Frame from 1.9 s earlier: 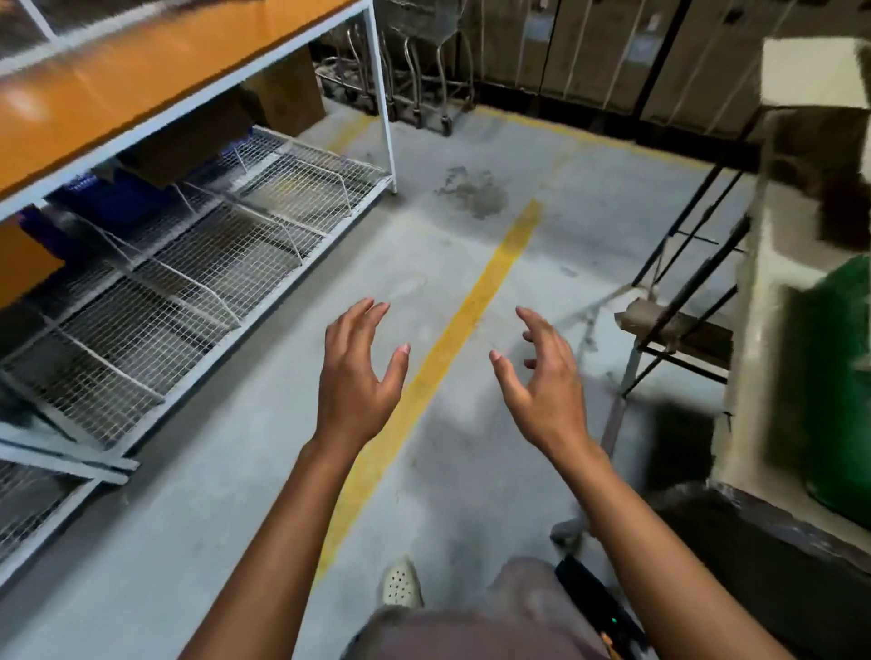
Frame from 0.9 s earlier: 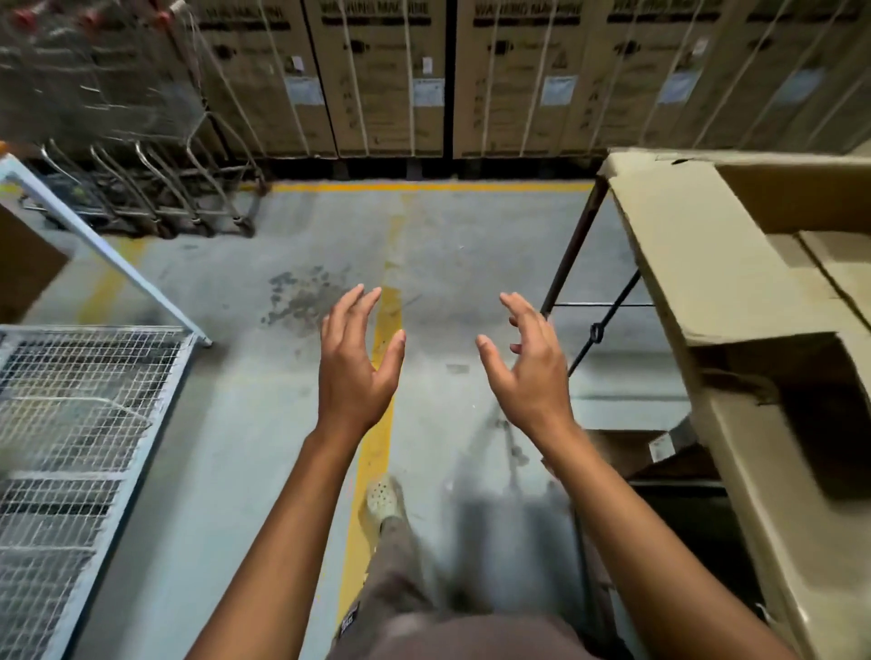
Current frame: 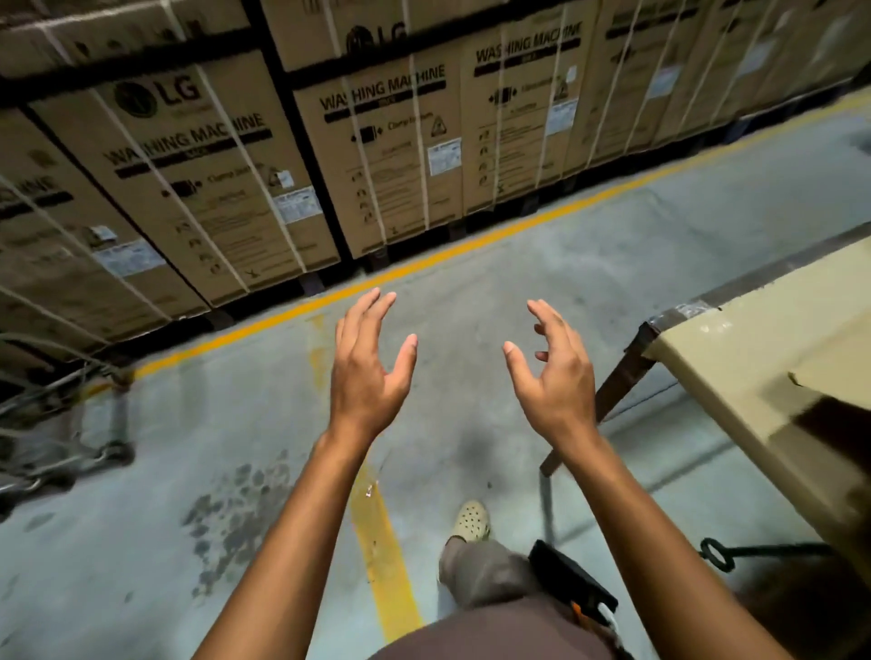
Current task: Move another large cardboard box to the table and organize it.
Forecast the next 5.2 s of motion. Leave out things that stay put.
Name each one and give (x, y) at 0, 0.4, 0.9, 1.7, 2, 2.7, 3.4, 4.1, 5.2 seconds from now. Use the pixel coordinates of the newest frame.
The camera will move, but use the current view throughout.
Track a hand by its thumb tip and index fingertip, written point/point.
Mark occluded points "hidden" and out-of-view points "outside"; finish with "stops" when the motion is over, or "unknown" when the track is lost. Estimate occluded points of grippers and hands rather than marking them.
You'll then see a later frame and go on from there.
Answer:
left hand: (411, 335)/(392, 298) (500, 164)/(492, 135) (614, 55)/(618, 36) outside outside outside outside outside outside
right hand: (510, 343)/(530, 303) (569, 191)/(593, 168) (663, 85)/(698, 70) outside outside outside outside outside outside

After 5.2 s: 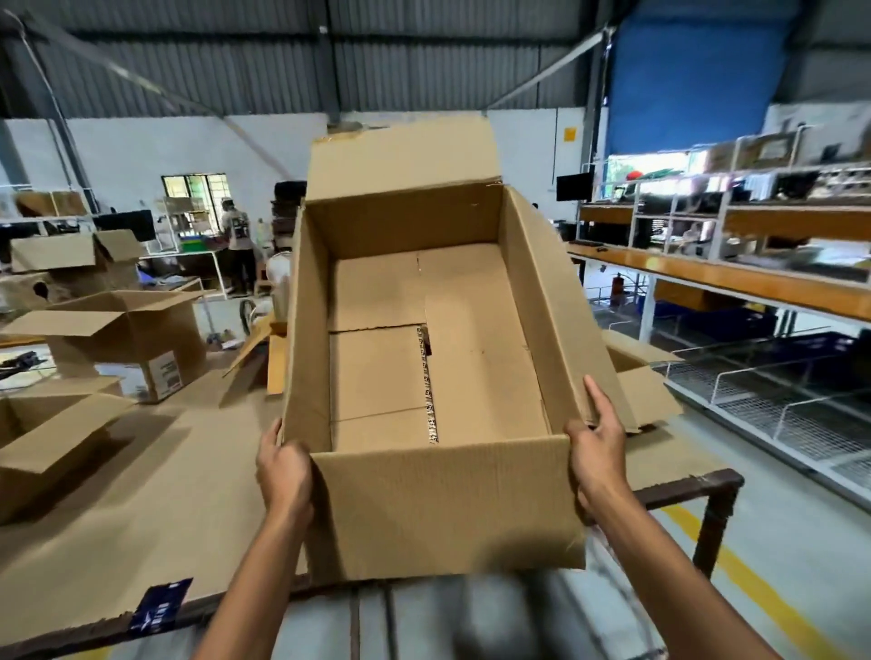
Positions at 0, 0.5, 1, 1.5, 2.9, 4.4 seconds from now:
large open brown cardboard box with a torn bottom seam: (435, 361) (687, 378) outside outside (755, 327) (595, 294)
left hand: (295, 444)/(288, 418) (543, 421)/(527, 389) (817, 435)/(796, 403) (866, 451)/(852, 430) (720, 343)/(714, 338) (584, 297)/(584, 302)
right hand: (570, 418)/(592, 369) outside outside outside (837, 323)/(832, 313) (621, 283)/(614, 282)

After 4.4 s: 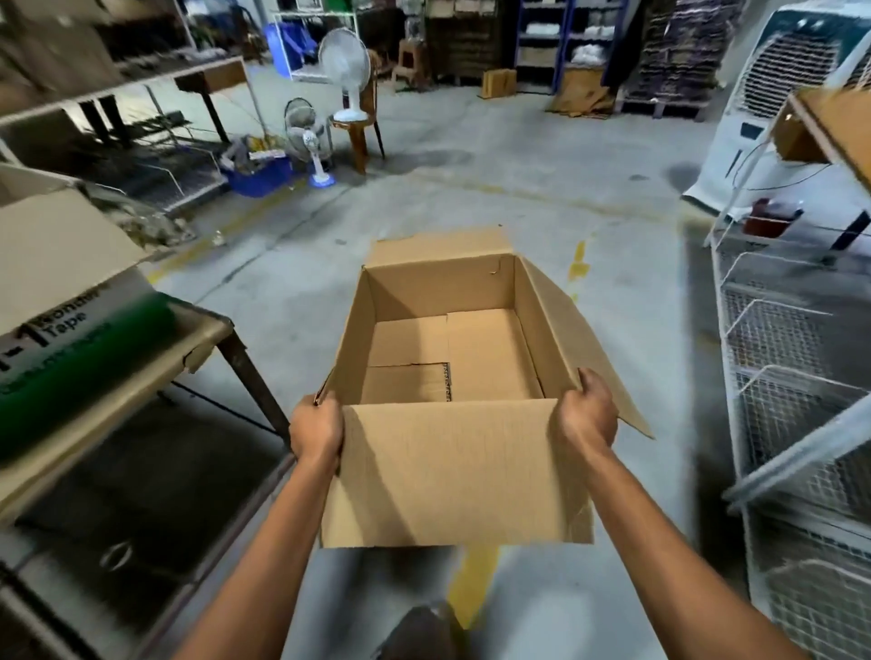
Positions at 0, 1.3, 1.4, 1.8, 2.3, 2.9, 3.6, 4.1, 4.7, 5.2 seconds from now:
large open brown cardboard box with a torn bottom seam: (452, 381) (281, 126) (264, 115) (185, 73) outside outside outside outside outside outside
left hand: (327, 395)/(332, 406) (225, 146)/(225, 146) (214, 141)/(211, 134) (152, 116)/(127, 100) (39, 48)/(2, 21) outside outside outside outside outside
right hand: (577, 395)/(577, 369) (345, 116)/(347, 104) (329, 107)/(330, 94) (262, 84)/(260, 69) (146, 27)/(141, 9) outside outside outside outside outside

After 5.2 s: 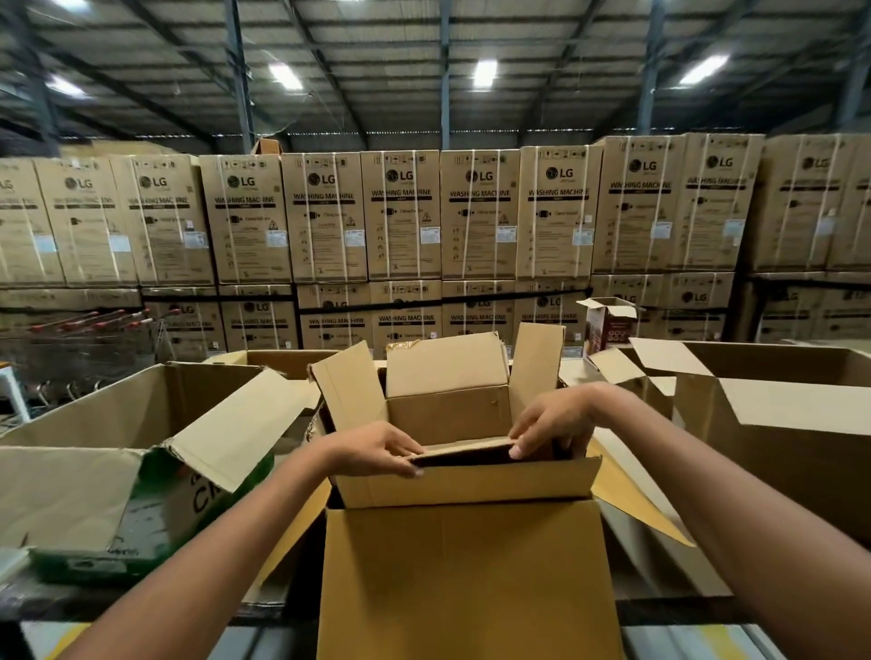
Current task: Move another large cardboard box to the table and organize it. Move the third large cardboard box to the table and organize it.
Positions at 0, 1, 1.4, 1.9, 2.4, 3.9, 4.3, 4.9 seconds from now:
large open brown cardboard box with a torn bottom seam: (446, 408) (450, 431) (448, 433) (451, 423) (445, 384) stops
left hand: (424, 469)/(430, 455) (365, 399)/(357, 394) (346, 405)/(349, 391) (343, 425)/(338, 415) (375, 402)/(368, 377) outside outside outside
right hand: (506, 444)/(508, 437) (530, 394)/(544, 396) (524, 384)/(519, 386) (561, 409)/(564, 404) (476, 398)/(484, 369) outside outside outside

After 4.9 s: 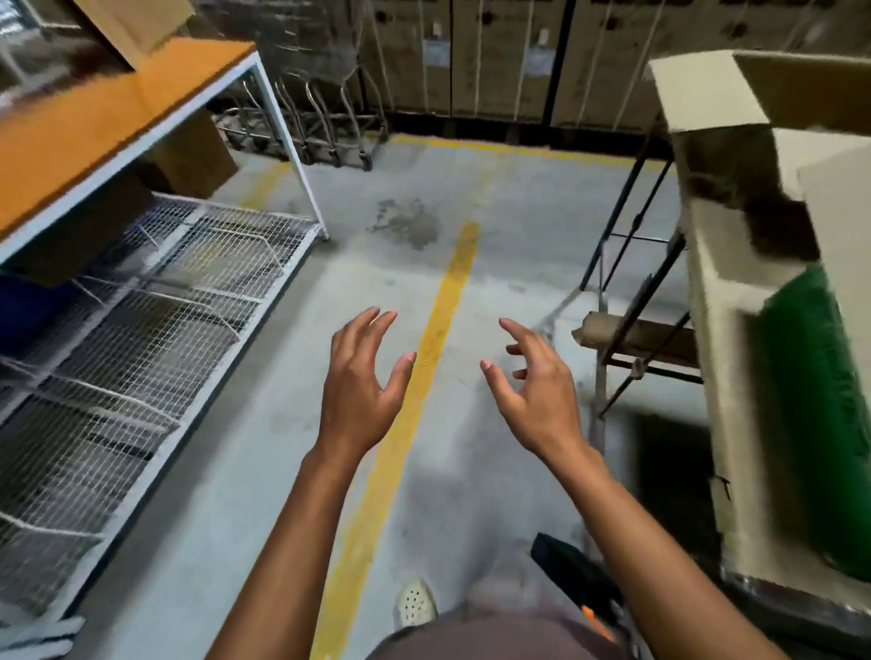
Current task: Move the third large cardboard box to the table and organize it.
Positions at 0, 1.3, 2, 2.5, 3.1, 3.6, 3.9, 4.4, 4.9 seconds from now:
open brown cardboard box with wide side flaps: (776, 122) (776, 122) (803, 157) (791, 144) (720, 114) outside outside outside (354, 340)
left hand: (408, 349)/(394, 315) (684, 11)/outside (739, 74)/(752, 61) (727, 69)/(734, 53) (651, 64)/(672, 58) (687, 6)/outside outside (755, 28)/(854, 10) (586, 280)/(670, 305)
right hand: (486, 361)/(499, 321) (715, 38)/(758, 13) (799, 123)/(853, 122) (764, 146)/(802, 167) (670, 93)/(705, 90) outside outside (401, 8)/outside (196, 279)/(63, 294)

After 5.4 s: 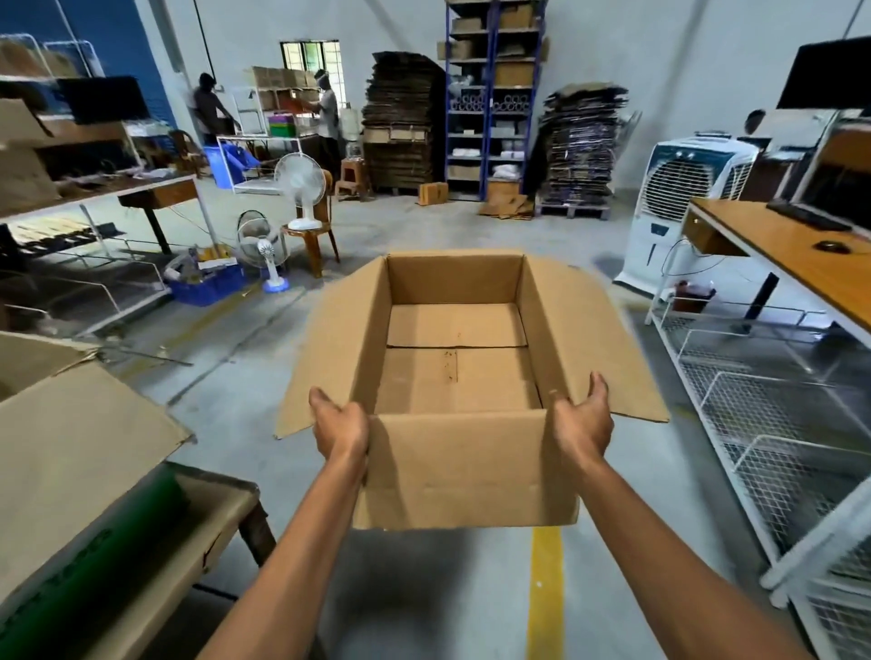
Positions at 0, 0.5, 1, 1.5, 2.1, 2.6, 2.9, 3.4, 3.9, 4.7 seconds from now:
open brown cardboard box with wide side flaps: (459, 381) (425, 356) (395, 324) (300, 293) (191, 217) (86, 149) (3, 121) outside outside outside
left hand: (344, 411)/(313, 388) (343, 377)/(321, 360) (338, 357)/(316, 349) (258, 329)/(232, 328) (159, 262)/(125, 255) (73, 201)/(32, 188) outside outside outside outside
right hand: (563, 398)/(601, 373) (502, 367)/(515, 346) (456, 325)/(460, 307) (357, 290)/(358, 275) (251, 224)/(253, 210) (156, 175)/(153, 157) (81, 158)/(73, 138) outside outside outside

